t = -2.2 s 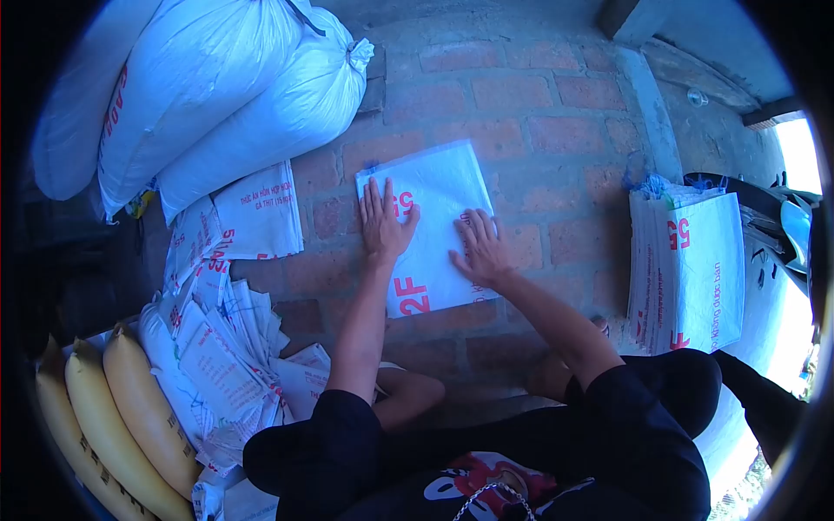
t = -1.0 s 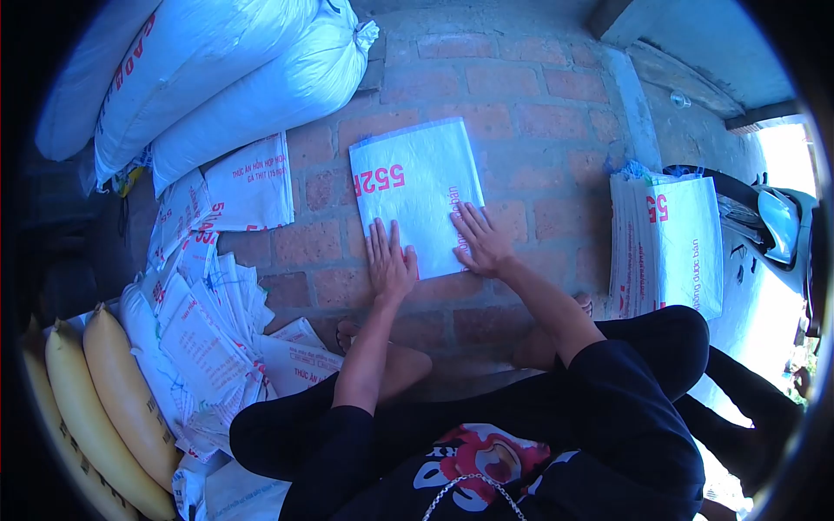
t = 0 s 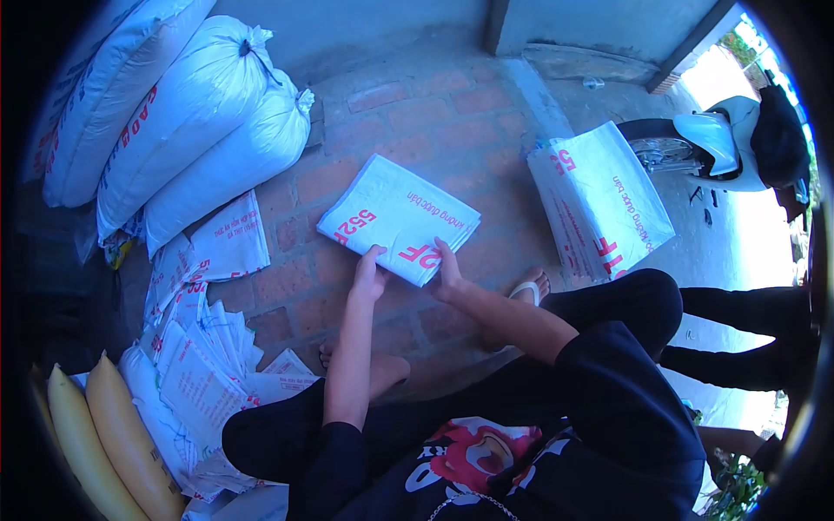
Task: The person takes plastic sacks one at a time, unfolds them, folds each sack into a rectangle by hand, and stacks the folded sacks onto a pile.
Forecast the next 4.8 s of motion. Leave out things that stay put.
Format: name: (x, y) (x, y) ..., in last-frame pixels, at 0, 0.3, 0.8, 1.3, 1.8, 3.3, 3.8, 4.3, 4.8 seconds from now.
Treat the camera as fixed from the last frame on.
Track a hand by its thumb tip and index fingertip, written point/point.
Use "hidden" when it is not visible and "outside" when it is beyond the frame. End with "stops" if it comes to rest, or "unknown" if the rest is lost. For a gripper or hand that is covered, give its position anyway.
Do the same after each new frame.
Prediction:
white woven sack with red 552F print: (399, 219) (432, 182) (654, 134) (620, 189) (599, 176) stops
white woven sack with red 552SF print: hidden hidden hidden hidden (188, 393) (209, 245) (380, 177) (352, 234) (363, 213)
left hand: (383, 247)/(384, 242) (423, 239)/(428, 236) (416, 248)/(421, 246) (405, 256)/(408, 253) (314, 292)/(312, 282) (182, 213)/(192, 222) (354, 195)/(348, 211) (322, 207)/(320, 223) (321, 210)/(321, 225)
right hand: (431, 243)/(415, 249) (465, 175)/(463, 154) (689, 201)/(690, 194) (647, 238)/(650, 233) (658, 142)/(663, 124) (396, 241)/(369, 186) (378, 204)/(410, 157) (384, 239)/(389, 171) (405, 221)/(412, 213)

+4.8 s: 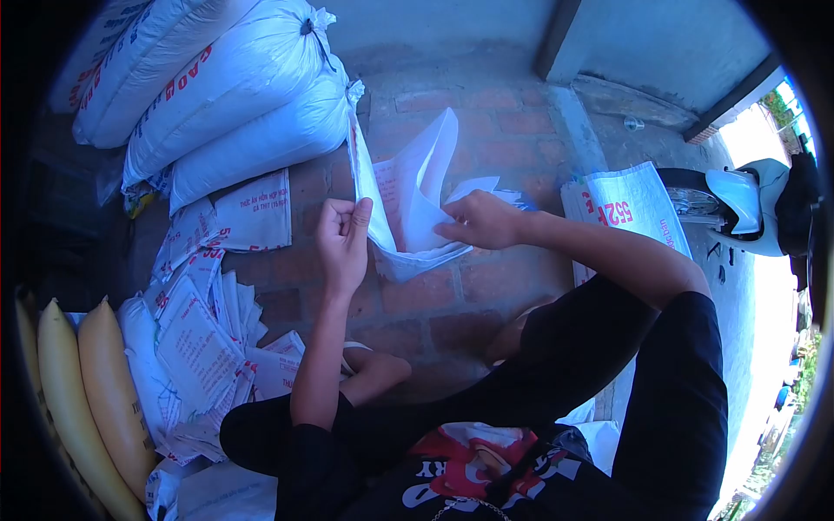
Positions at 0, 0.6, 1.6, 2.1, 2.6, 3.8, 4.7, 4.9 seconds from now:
white woven sack with red 552SF print: (410, 215) (372, 161) (387, 246) (389, 247) (390, 246) (350, 195) (377, 185) (383, 115)
left hand: (365, 203)/(360, 218) (217, 217)/(225, 218) (332, 274)/(323, 267) (438, 302)/(432, 289) (416, 267)/(412, 267) (158, 292)/(163, 290) (143, 269)/(147, 269) (125, 250)/(135, 245)
right hand: (442, 230)/(449, 223) (503, 128)/(505, 133) (474, 274)/(477, 280) (448, 301)/(445, 309) (433, 296)/(436, 306) (623, 110)/(614, 114) (610, 80)/(611, 98) (636, 33)/(634, 45)

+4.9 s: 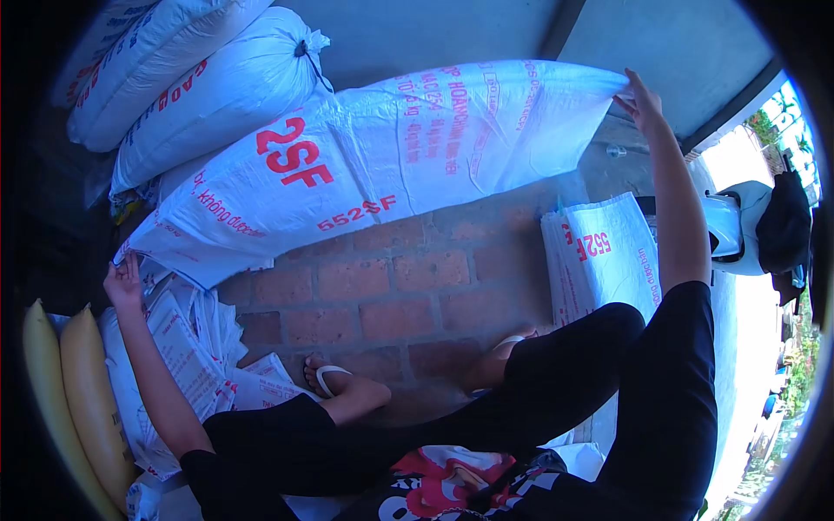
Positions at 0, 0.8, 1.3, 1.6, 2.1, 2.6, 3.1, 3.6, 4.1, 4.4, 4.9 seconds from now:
white woven sack with red 552SF print: (371, 154) (380, 256) (369, 260) (373, 259) (404, 241) (406, 238) (408, 239) (432, 225) (438, 226) (437, 232) (432, 235)
left hand: (111, 260)/(121, 256) (258, 334)/(258, 337) (262, 337)/(257, 338) (289, 320)/(276, 309) (335, 336)/(311, 313) (323, 325)/(302, 324) (316, 307)/(320, 305) (417, 279)/(410, 267) (395, 298)/(393, 300) (382, 293)/(384, 295) (424, 271)/(422, 270)
right hand: (624, 67)/(621, 79) (430, 276)/(432, 247) (421, 292)/(432, 263) (422, 290)/(431, 261) (399, 305)/(403, 290) (382, 304)/(392, 294) (391, 315)/(393, 301) (387, 306)/(397, 303) (396, 299)/(404, 305) (440, 281)/(451, 285) (421, 300)/(427, 293)

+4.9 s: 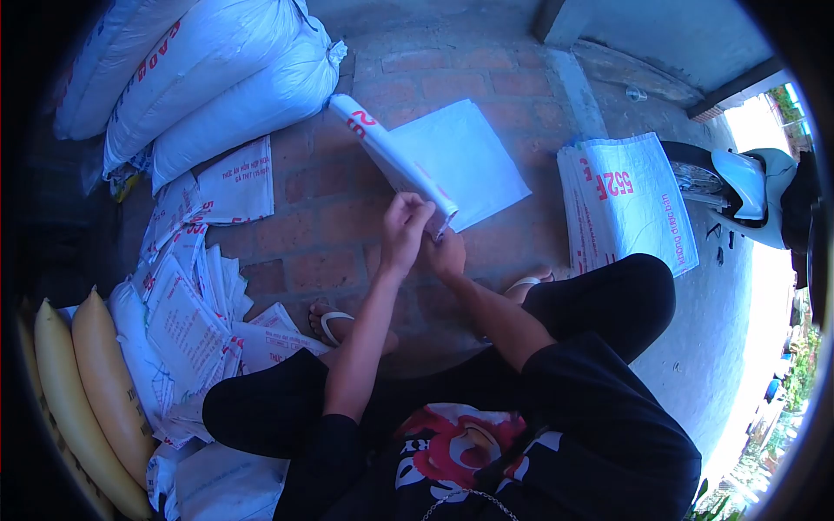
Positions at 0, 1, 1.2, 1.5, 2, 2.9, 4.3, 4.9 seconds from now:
white woven sack with red 552SF print: (437, 167) (453, 170) (426, 203) (424, 210) (425, 210) (426, 212) (679, 99) (647, 201)
left hand: (426, 204)/(424, 203) (436, 219)/(434, 222) (390, 243)/(380, 236) (395, 244)/(371, 219) unknown
right hand: (428, 238)/(435, 230) (472, 219)/(493, 225) (466, 215)/(484, 192) (454, 237)/(458, 209) (442, 232)/(454, 203) (437, 276)/(427, 241) (744, 172)/(730, 162) (664, 256)/(661, 252)

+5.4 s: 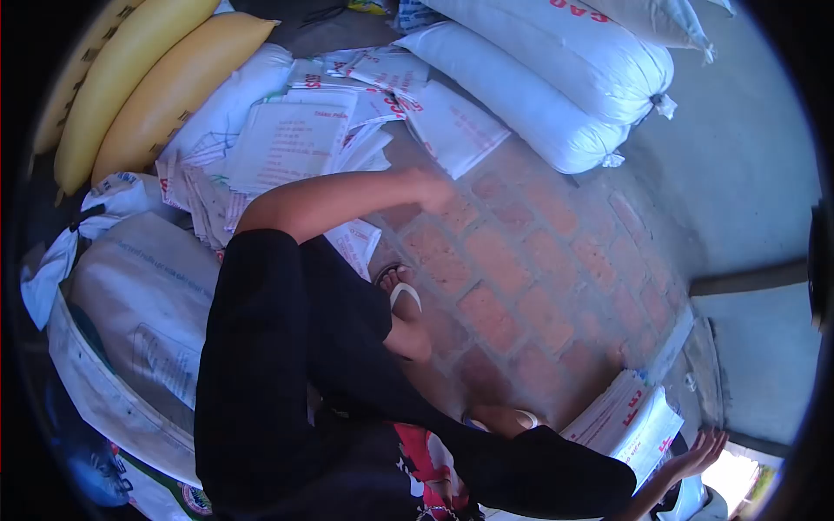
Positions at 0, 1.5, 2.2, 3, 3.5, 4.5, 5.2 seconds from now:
white woven sack with red 552SF print: (289, 143) (509, 199) (554, 305) (488, 302) (512, 311) (495, 267) (548, 315)
left hand: (444, 213)/(446, 206) (516, 112)/(521, 118) (556, 301)/(551, 284) (552, 298)/(531, 296) (541, 293)/(535, 295) (512, 160)/(507, 162) (524, 410)/(552, 409)
right hand: (716, 436)/(725, 433) (601, 331)/(578, 321) (581, 311)/(567, 304) (457, 407)/(455, 393) (578, 323)/(539, 314) (485, 365)/(512, 330) (618, 326)/(587, 314)

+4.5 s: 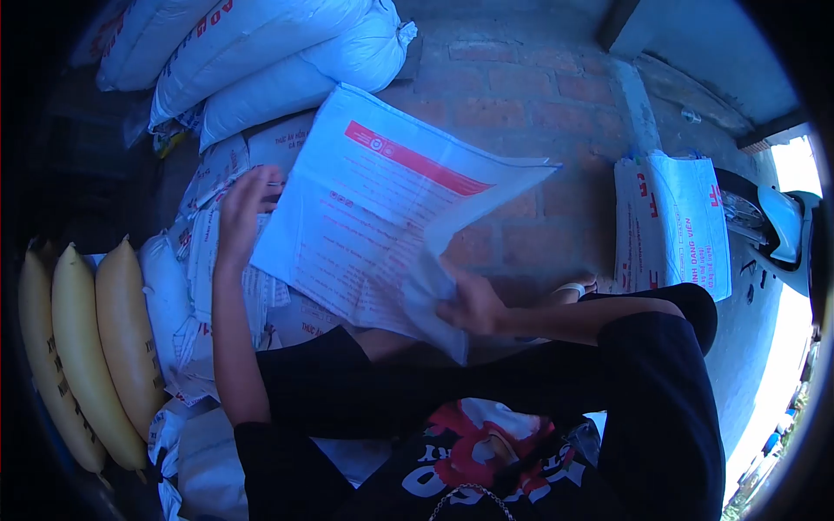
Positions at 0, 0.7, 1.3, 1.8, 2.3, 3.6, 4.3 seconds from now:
white woven sack with red 552SF print: (384, 221) (437, 223) (431, 250) (452, 243) (439, 238) (431, 150) (394, 130)
left hand: (259, 173)/(275, 168) (475, 331)/(504, 307) (470, 220)/(463, 216) (467, 216)/(469, 219) (342, 196)/(352, 201) (161, 243)/(172, 234) (144, 241)/(154, 234)
right hand: (442, 306)/(432, 258) (524, 152)/(499, 170) (467, 249)/(471, 240) (507, 206)/(517, 210) (514, 172)/(522, 167) (717, 75)/(710, 77) (688, 40)/(683, 47)

